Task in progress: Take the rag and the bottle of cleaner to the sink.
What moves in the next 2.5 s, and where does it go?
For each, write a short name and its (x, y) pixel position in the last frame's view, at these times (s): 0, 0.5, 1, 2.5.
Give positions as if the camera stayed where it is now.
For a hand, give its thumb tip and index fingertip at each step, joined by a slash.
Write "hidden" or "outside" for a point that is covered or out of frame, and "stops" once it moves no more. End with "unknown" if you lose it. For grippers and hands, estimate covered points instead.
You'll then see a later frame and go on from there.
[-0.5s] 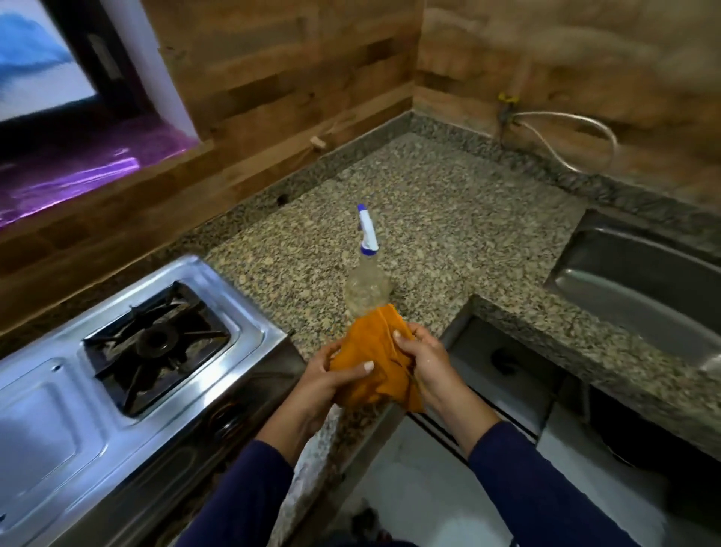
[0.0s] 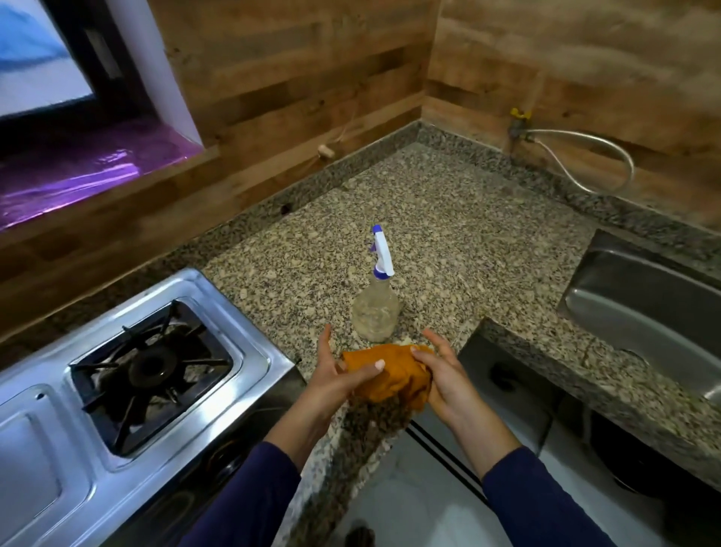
orange rag: (388, 376) (381, 349) (341, 347) (696, 402)
clear spray bottle with white and blue nozzle: (377, 299) (377, 299) (379, 296) outside
left hand: (383, 368)/(342, 325) (358, 359)/(357, 344) (332, 335)/(332, 332) (698, 451)/(694, 434)
right hand: (410, 350)/(419, 329) (395, 340)/(398, 325) (374, 278)/(381, 269) outside

